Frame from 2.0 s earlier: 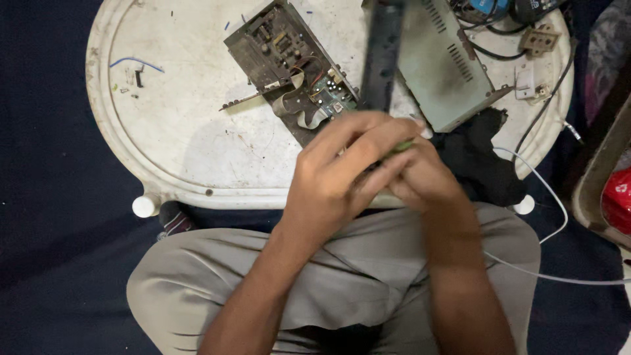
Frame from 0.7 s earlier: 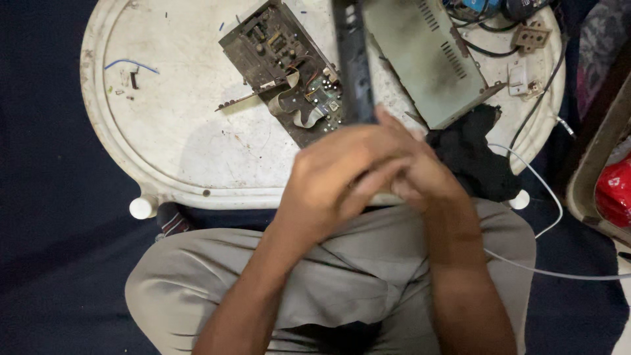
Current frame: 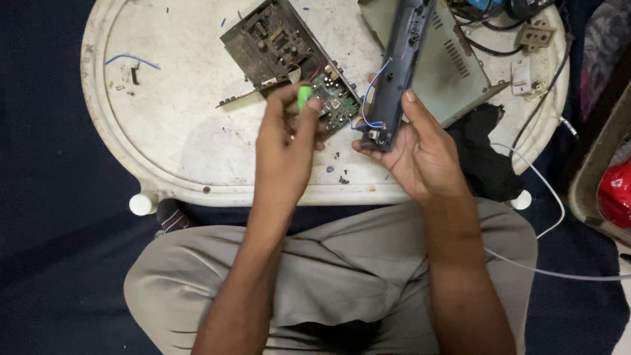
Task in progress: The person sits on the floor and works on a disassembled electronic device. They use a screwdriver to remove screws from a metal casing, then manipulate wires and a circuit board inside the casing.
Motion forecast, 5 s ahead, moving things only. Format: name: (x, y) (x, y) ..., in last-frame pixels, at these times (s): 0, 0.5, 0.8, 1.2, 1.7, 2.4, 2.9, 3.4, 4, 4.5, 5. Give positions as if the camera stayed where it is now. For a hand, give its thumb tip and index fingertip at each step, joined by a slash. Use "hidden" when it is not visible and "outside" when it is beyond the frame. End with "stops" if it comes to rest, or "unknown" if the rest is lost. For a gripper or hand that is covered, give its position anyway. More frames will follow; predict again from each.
long black plastic front panel with blue wires: (399, 64) (393, 67) (390, 68) (388, 64) (380, 66) (392, 76) (391, 78) (369, 81) (339, 125) (347, 120) (363, 104)
green-handled screwdriver: (305, 99) (302, 182) (291, 140) (271, 147) stops
left hand: (315, 103)/(310, 85) (291, 143)/(273, 133) (295, 138)/(275, 131) (351, 123)/(344, 133) (344, 114)/(337, 94) (363, 127)/(365, 110) (359, 131)/(364, 113) (338, 114)/(325, 87) (318, 87)/(304, 60) (321, 83)/(315, 79) (319, 91)/(331, 88)
right hand: (414, 94)/(377, 82) (404, 101)/(371, 89) (402, 105)/(365, 96) (399, 108)/(369, 91) (387, 112)/(366, 94) (384, 128)/(384, 94) (370, 140)/(380, 95) (366, 137)/(365, 111) (367, 135)/(342, 136) (373, 128)/(358, 138) (387, 115)/(365, 106)

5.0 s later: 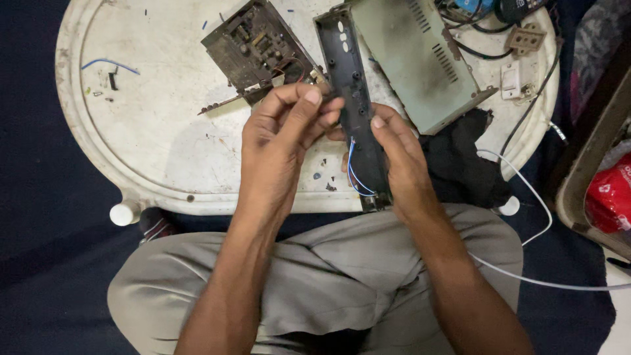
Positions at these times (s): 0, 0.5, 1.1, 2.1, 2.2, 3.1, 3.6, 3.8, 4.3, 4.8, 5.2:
long black plastic front panel with blue wires: (353, 106) (411, 92) (392, 92) (399, 91) (395, 92) (381, 82) (378, 82) (377, 81) (384, 84) (386, 79) (382, 78)
narrow display circuit board with ribbon cable: (237, 99) (237, 99) (237, 99) (237, 99) (237, 99) (237, 99) (237, 99) (237, 99) (237, 99) (238, 94) (251, 96)
small black plastic strip: (326, 100) (332, 127) (337, 150) stops
left hand: (308, 95)/(320, 91) (341, 153)/(336, 147) (315, 162)/(313, 163) (314, 163)/(311, 167) (326, 158)/(318, 155) (368, 133)/(359, 117) (370, 131)/(362, 114) (368, 127)/(359, 117) (309, 96)/(304, 89) (247, 115)/(233, 93) (251, 112)/(244, 94)
right hand: (378, 118)/(355, 108) (431, 97)/(395, 95) (412, 100)/(384, 98) (419, 99)/(389, 98) (415, 99)/(391, 97) (404, 96)/(374, 98) (400, 95)/(376, 93) (396, 99)/(378, 93) (405, 95)/(374, 95) (406, 94)/(372, 94) (405, 94)/(369, 97)

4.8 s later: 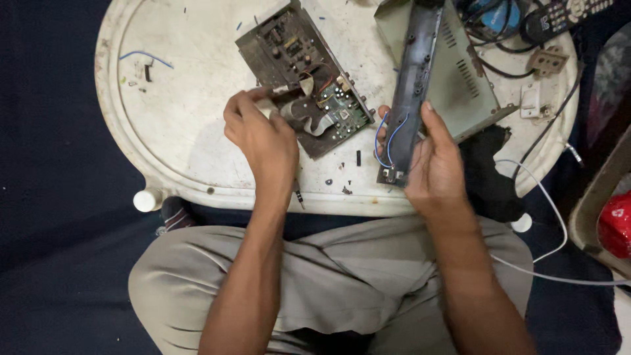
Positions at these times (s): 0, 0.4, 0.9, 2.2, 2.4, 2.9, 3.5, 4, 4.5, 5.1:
long black plastic front panel with blue wires: (412, 91) (409, 89) (408, 90) (400, 85) (400, 85) (399, 87) (393, 90) (395, 99) (394, 93) (392, 92)
narrow display circuit board with ribbon cable: (270, 95) (281, 98) (286, 109) (337, 71) (346, 67) (352, 77) (379, 69) (390, 82) (382, 75) (375, 72)
left hand: (274, 115)/(262, 93) (277, 113)/(271, 95) (281, 124)/(273, 118) (320, 89)/(315, 70) (316, 80)/(328, 66) (335, 97)/(343, 75) (383, 121)/(368, 79) (401, 129)/(372, 88) (396, 116)/(364, 93) (392, 113)/(359, 91)
right hand: (431, 107)/(397, 103) (430, 106)/(394, 106) (426, 107)/(396, 105) (417, 108)/(393, 98) (417, 108)/(393, 95) (418, 108)/(390, 89) (408, 113)/(389, 93) (406, 115)/(391, 95) (400, 120)/(381, 95) (401, 114)/(381, 94)

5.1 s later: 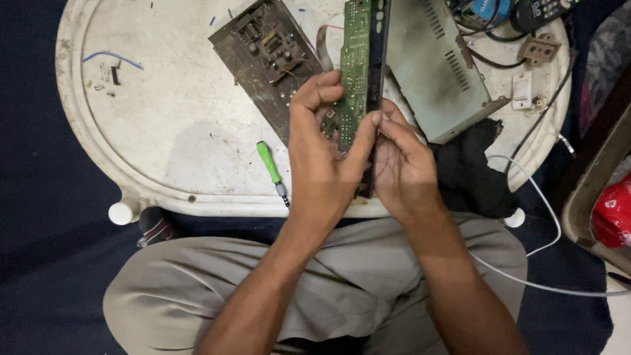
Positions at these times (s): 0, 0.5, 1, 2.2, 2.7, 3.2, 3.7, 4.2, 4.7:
long black plastic front panel with blue wires: (375, 94) (375, 94) (372, 94) (367, 106) (366, 109) (371, 106) (358, 102) (377, 98) (381, 97)
narrow display circuit board with ribbon cable: (355, 75) (359, 74) (359, 72) (365, 72) (358, 71) (354, 73) (319, 73) (297, 89) (308, 90)
left hand: (375, 118)/(338, 96) (371, 118)/(341, 99) (374, 117)/(354, 89) (350, 109)/(361, 79) (362, 114)/(359, 78) (356, 107)/(330, 65) (340, 103)/(317, 70) (292, 82)/(296, 58) (326, 109)/(298, 49)
right hand: (385, 117)/(364, 96) (383, 123)/(365, 98) (382, 125)/(362, 97) (388, 120)/(363, 97) (388, 118)/(357, 101) (387, 119)/(361, 101) (378, 124)/(360, 104) (397, 112)/(377, 96) (401, 113)/(379, 99)

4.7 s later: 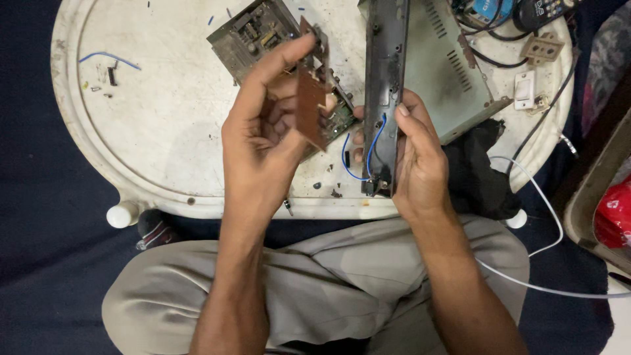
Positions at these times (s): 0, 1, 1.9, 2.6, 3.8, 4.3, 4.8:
long black plastic front panel with blue wires: (385, 94) (383, 93) (368, 93) (366, 94) (348, 113) stops
narrow display circuit board with ribbon cable: (312, 87) (290, 63) (339, 71) (347, 62) (342, 80) (341, 86) (345, 85)
left hand: (329, 106)/(302, 43) (288, 92)/(308, 53) (343, 96)/(333, 63) (365, 90)/(328, 59) (360, 92)/(325, 95) (339, 78)/(321, 57) (341, 75)/(332, 62)
right hand: (405, 111)/(383, 96) (403, 112)/(381, 89) (390, 119)/(367, 90) (371, 125)/(368, 90) (356, 137)/(349, 108) (353, 137)/(338, 114) (355, 135)/(341, 114)

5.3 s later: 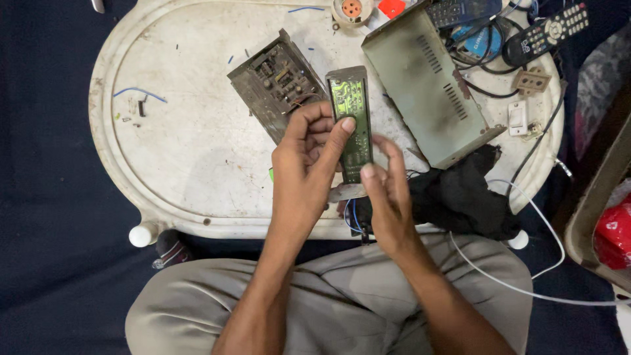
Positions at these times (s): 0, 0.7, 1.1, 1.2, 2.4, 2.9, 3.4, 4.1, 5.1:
long black plastic front panel with blue wires: (356, 153) (359, 156) (358, 159) (353, 155) (354, 143) (355, 138) (357, 138) (373, 137) (379, 120)
narrow display circuit board with ribbon cable: (352, 130) (353, 128) (348, 125) (341, 121) (349, 118) (350, 113) (351, 111) (369, 108) (378, 93)
left hand: (347, 125)/(340, 111) (348, 123)/(340, 114) (341, 120)/(333, 111) (336, 119)/(330, 112) (343, 116)/(336, 110) (345, 116)/(339, 107) (347, 117)/(339, 105) (337, 130)/(329, 114) (356, 224)/(355, 219)
right hand: (368, 169)/(366, 138) (353, 168)/(364, 121) (352, 165)/(358, 119) (351, 166)/(356, 119) (354, 153)/(367, 117) (357, 151)/(369, 113) (358, 149)/(369, 110) (371, 140)/(383, 105) (381, 132)/(399, 96)

